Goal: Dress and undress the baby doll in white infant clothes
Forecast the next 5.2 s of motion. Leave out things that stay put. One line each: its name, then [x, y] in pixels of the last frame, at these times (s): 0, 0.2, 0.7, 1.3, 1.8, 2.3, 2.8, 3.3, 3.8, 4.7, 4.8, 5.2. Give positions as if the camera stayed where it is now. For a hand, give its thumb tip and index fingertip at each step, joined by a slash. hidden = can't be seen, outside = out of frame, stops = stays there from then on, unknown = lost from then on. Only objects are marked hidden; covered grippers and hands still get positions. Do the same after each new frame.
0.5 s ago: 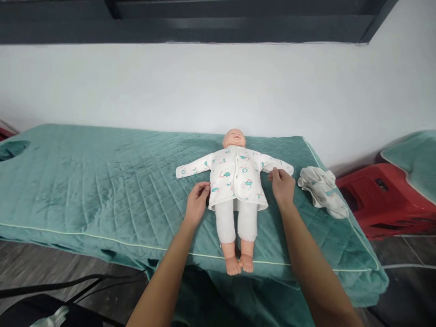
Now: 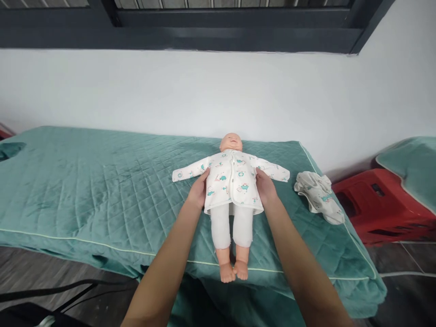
baby doll: [232, 193] [233, 187] [231, 178] stops
white printed baby shirt: [232, 179] [234, 174] [234, 168] [233, 167] [229, 165] [231, 164] [232, 168] stops
white printed baby pants: [320, 195] [320, 195] [320, 195] [320, 195] [320, 195] [320, 195] [320, 195] [320, 195] [313, 192] [230, 224] [234, 223] [228, 227]
left hand: [211, 168]/[220, 169] [216, 162]/[222, 163] [200, 154]/[209, 157] [181, 161]/[176, 158] [225, 194]/[226, 182] [217, 181]/[220, 180] [191, 177]/[189, 177] [187, 184]/[181, 183] [195, 188]/[193, 185] [198, 180]/[197, 179] [183, 183]/[182, 182] [237, 251]/[243, 227]
right hand: [255, 167]/[248, 170] [255, 162]/[249, 165] [269, 159]/[266, 157] [288, 165]/[297, 158] [238, 193]/[241, 185] [262, 175]/[262, 181] [281, 184]/[285, 189] [282, 204]/[289, 199] [318, 202]/[321, 198] [254, 229]/[251, 199] [258, 231]/[259, 216] [251, 214]/[249, 215]

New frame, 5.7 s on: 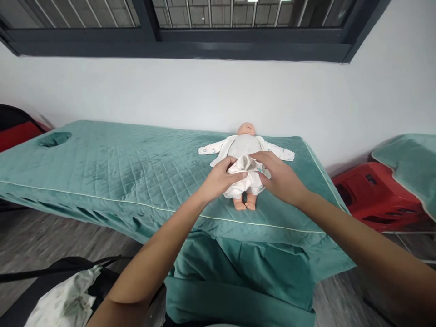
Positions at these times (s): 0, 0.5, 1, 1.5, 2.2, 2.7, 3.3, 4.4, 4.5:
white printed baby pants: [245, 176] [240, 151] [243, 164] [252, 183] [251, 163] [237, 172] [244, 180] [244, 200] [244, 204]
left hand: [247, 173]/[242, 169] [232, 112]/[230, 114] [249, 102]/[246, 109] [264, 180]/[258, 174] [256, 143]/[249, 155] [248, 143]/[246, 143] [252, 161]/[253, 160] [261, 186]/[259, 187] [260, 195]/[257, 194]
right hand: [260, 173]/[249, 159] [267, 135]/[250, 129] [270, 139]/[261, 138] [275, 138]/[272, 135] [272, 115]/[271, 129] [251, 165]/[253, 170] [248, 174]/[244, 171] [255, 192]/[253, 189] [255, 200]/[253, 195]

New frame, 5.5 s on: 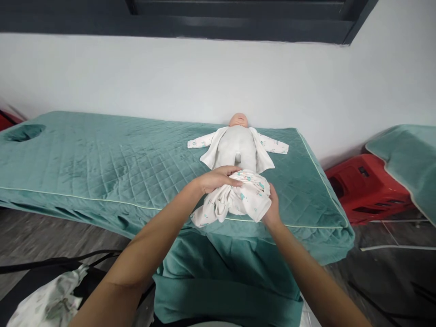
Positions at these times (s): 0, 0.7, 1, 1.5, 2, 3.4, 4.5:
white printed baby pants: [236, 194] [238, 181] [235, 179] [223, 179] [226, 176] [226, 178] [233, 179]
left hand: [244, 186]/[249, 177] [243, 164]/[249, 158] [242, 163]/[242, 159] [228, 162]/[231, 159] [225, 160]/[230, 159] [230, 161]/[229, 161] [237, 163]/[236, 161]
right hand: [257, 190]/[258, 184] [259, 174]/[258, 170] [257, 170]/[258, 167] [231, 166]/[234, 165] [238, 157]/[243, 160] [234, 161]/[239, 160] [236, 164]/[236, 163]

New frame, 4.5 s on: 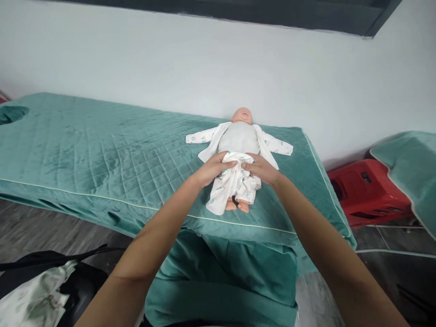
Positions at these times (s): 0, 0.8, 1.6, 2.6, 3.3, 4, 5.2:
white printed baby pants: [234, 182] [235, 184] [237, 188] [234, 205] [232, 203] [228, 201] [223, 196]
left hand: [239, 165]/[238, 162] [233, 165]/[236, 163] [233, 177]/[235, 177] [222, 212]/[220, 211] [222, 201]/[222, 199] [213, 187]/[214, 188] [211, 195]/[215, 199]
right hand: [239, 166]/[238, 164] [232, 167]/[230, 166] [228, 177]/[233, 174] [229, 191]/[229, 187] [231, 187]/[233, 186] [228, 192]/[232, 191] [229, 188]/[231, 187]

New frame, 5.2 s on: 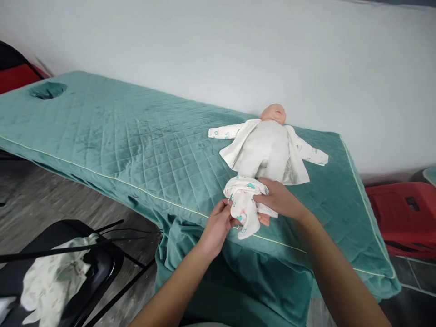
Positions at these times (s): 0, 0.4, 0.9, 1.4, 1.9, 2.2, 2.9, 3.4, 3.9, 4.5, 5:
white printed baby pants: [247, 203] [246, 191] [250, 190] [248, 189] [249, 188] [250, 188] [253, 192] [255, 198] [257, 191] [258, 186] [259, 181]
left hand: [236, 201]/[237, 205] [233, 167]/[233, 173] [228, 177]/[226, 179] [237, 187]/[233, 195] [232, 194]/[231, 194] [233, 208]/[234, 200] [223, 183]/[226, 180] [252, 187]/[255, 184] [263, 171]/[255, 181] [254, 166]/[248, 164] [244, 151]/[240, 158]
right hand: [254, 195]/[256, 193] [254, 189]/[251, 183] [257, 181]/[254, 177] [248, 188]/[250, 182] [255, 181]/[255, 180] [255, 180]/[255, 178] [267, 182]/[260, 177] [267, 195]/[266, 191] [270, 169]/[272, 171] [289, 168]/[288, 168] [294, 153]/[295, 151]

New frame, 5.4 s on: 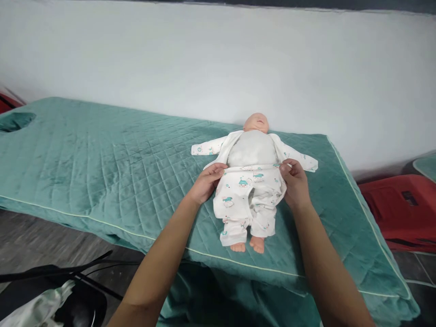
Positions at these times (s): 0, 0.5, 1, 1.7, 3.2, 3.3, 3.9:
left hand: [225, 173]/[226, 168] [229, 180]/[228, 170] [231, 173]/[231, 173] [230, 181]/[235, 178] [236, 150]/[230, 152] [235, 155]/[230, 156] [233, 160]/[230, 163]
right hand: [279, 167]/[283, 165] [276, 190]/[277, 179] [270, 182]/[272, 177] [274, 184]/[266, 177] [270, 154]/[276, 159] [271, 157]/[276, 162] [274, 164]/[277, 168]

